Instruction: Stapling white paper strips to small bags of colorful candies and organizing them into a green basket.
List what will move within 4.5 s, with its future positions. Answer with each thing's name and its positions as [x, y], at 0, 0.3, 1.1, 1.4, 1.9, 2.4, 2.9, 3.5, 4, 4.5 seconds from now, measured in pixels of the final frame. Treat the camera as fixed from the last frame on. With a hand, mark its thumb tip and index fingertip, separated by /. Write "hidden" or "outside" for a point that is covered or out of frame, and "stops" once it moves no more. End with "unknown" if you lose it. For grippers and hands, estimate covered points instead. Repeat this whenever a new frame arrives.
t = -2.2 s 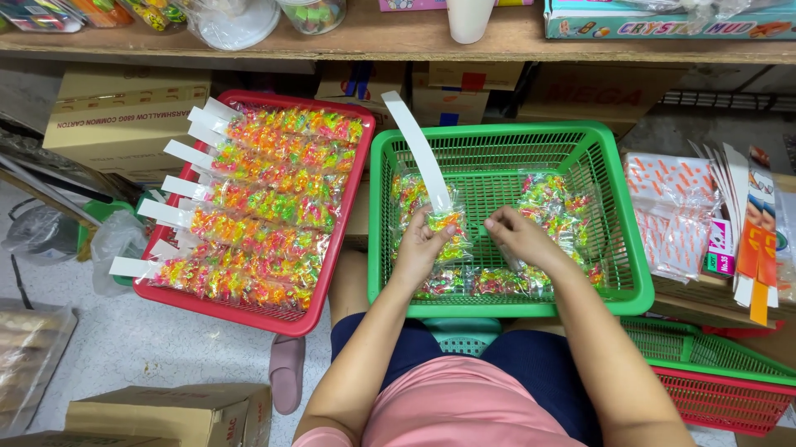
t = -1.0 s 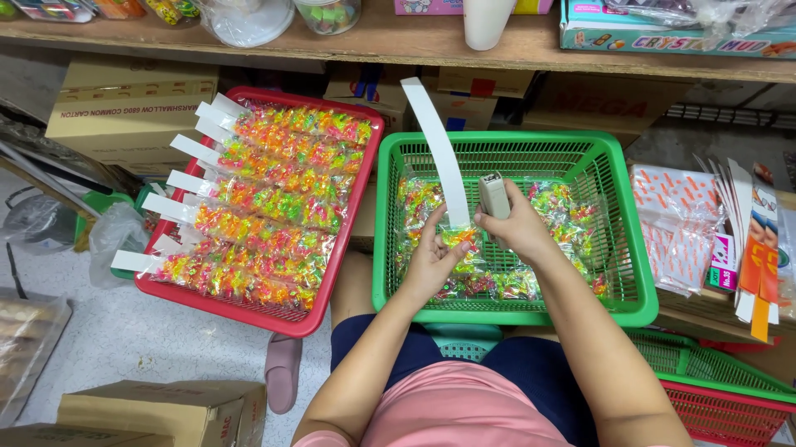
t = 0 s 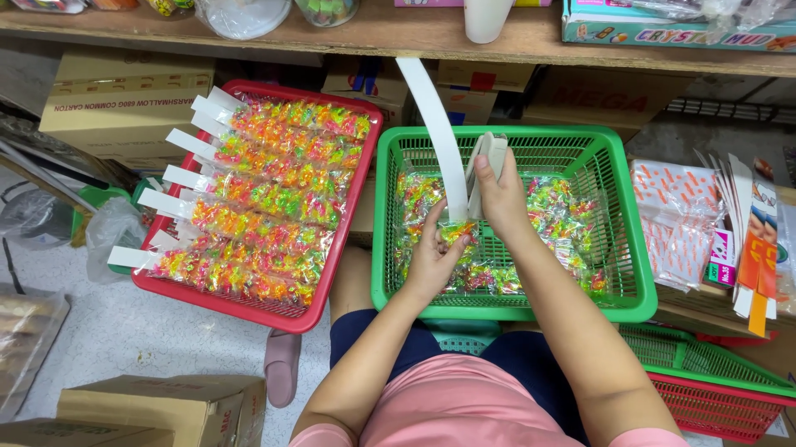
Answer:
white paper strip with candy bags attached: [448, 155] [448, 152] [374, 149] [375, 152] [393, 147] [409, 161] [456, 156] [449, 159] [431, 157] [430, 151]
grey stapler: [485, 168] [482, 167] [506, 236] [513, 258] [513, 258] [513, 258] [513, 258] [513, 258] [513, 258] [531, 242]
small bag of red and yellow candies: hidden hidden hidden hidden [485, 269] [479, 256] [458, 244] [455, 237] [445, 232] [444, 228]
left hand: [462, 238]/[442, 204] [468, 241]/[448, 202] [401, 209]/[393, 198] [402, 212]/[396, 201] [416, 212]/[402, 199] [417, 223]/[422, 215] [471, 252]/[461, 220] [467, 239]/[461, 222] [448, 234]/[438, 212] [446, 230]/[438, 215]
right hand: [477, 155]/[485, 148] [467, 159]/[472, 160] [436, 244]/[443, 226] [431, 241]/[439, 243] [501, 237]/[489, 233] [500, 237]/[494, 239] [456, 220]/[448, 210] [466, 224]/[476, 210] [509, 245]/[524, 231] [525, 255]/[539, 242]

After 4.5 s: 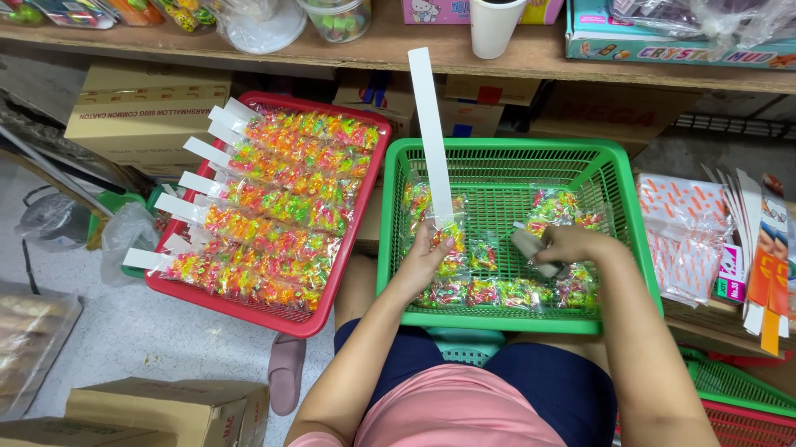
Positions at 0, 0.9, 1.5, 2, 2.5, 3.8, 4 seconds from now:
white paper strip with candy bags attached: [437, 161] [455, 168] [445, 165] [384, 164] [390, 167] [442, 213] [433, 195]
grey stapler: [535, 252] [494, 182] [513, 209] [526, 267] [526, 267] [537, 272] [539, 273]
small bag of red and yellow candies: [449, 237] [471, 253] [448, 246] [413, 234] [419, 243] hidden hidden
small bag of green and mixed candies: [483, 255] [483, 255] [483, 255] [483, 255] [484, 239] [445, 248] [439, 247]
left hand: [450, 239]/[443, 224] [477, 256]/[466, 245] [461, 250]/[444, 230] [394, 220]/[393, 210] [406, 226]/[403, 217] [449, 253]/[442, 237] [449, 245]/[438, 226]
right hand: [529, 265]/[544, 253] [482, 176]/[494, 163] [493, 204]/[507, 197] [498, 240]/[511, 227] [473, 250]/[483, 226] [467, 212]/[467, 201] [513, 247]/[528, 236]

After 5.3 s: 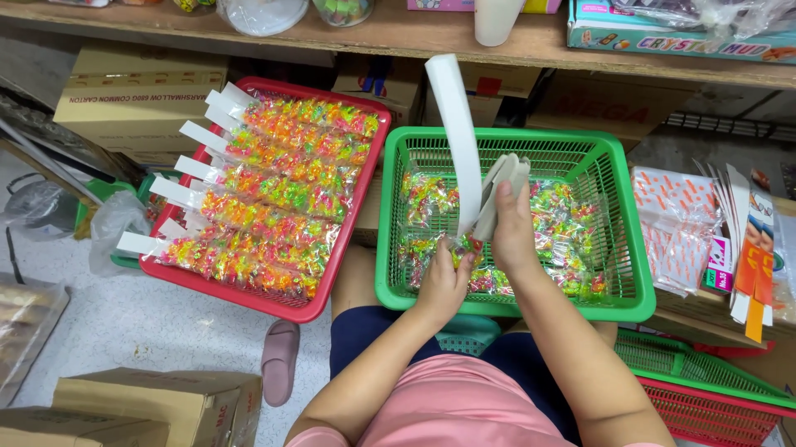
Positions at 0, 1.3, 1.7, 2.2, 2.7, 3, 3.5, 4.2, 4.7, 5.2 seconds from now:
white paper strip with candy bags attached: [466, 168] [429, 194] [428, 199] [401, 206] [402, 204] [422, 197] [408, 185] [416, 196] [372, 153] [377, 154]
grey stapler: [500, 192] [512, 249] stops
small bag of green and mixed candies: [464, 247] [442, 216] [442, 216] [416, 232] [415, 232] [432, 233] [438, 249] hidden hidden hidden
small bag of yellow and green candies: hidden [445, 192] [445, 192] [445, 192] [443, 196] [489, 234] [516, 280] [414, 221] [380, 181] [383, 185]
white cup of dark drink: [495, 20] [495, 20] [495, 20] [495, 20] [495, 20] [495, 20] [495, 20] [495, 20] outside [521, 106]
left hand: [469, 255]/[457, 242] [423, 224]/[418, 220] [422, 217]/[428, 207] [400, 219]/[396, 208] [401, 227]/[397, 219] [434, 224]/[431, 211] [437, 247]/[432, 230] [420, 237]/[417, 224] [393, 203]/[383, 188] [396, 208]/[383, 189]
right hand: [501, 186]/[510, 163] [504, 262]/[509, 245] [478, 233]/[472, 213] [447, 206]/[448, 191] [453, 220]/[455, 212] [525, 224]/[523, 199] [531, 270]/[530, 265] [475, 136]/[493, 97] [471, 22]/outside [489, 152]/[539, 70]

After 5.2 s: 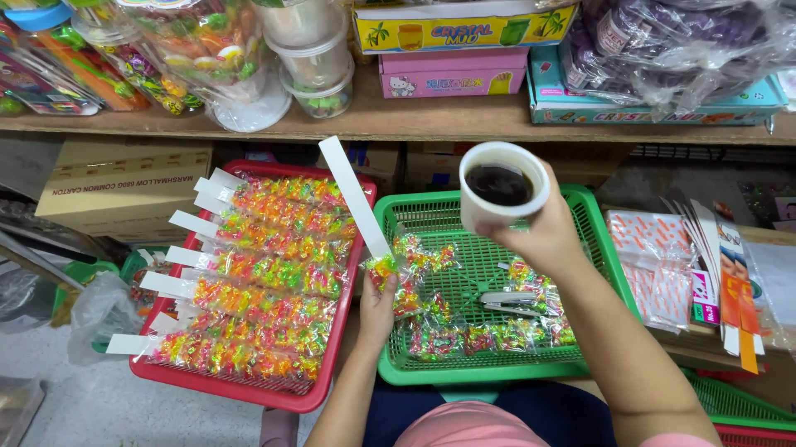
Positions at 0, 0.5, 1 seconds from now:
white cup of dark drink: [501, 189] [626, 424] [588, 438]
right hand: [478, 231]/[513, 156] [665, 439]/[623, 366] outside/[617, 435]

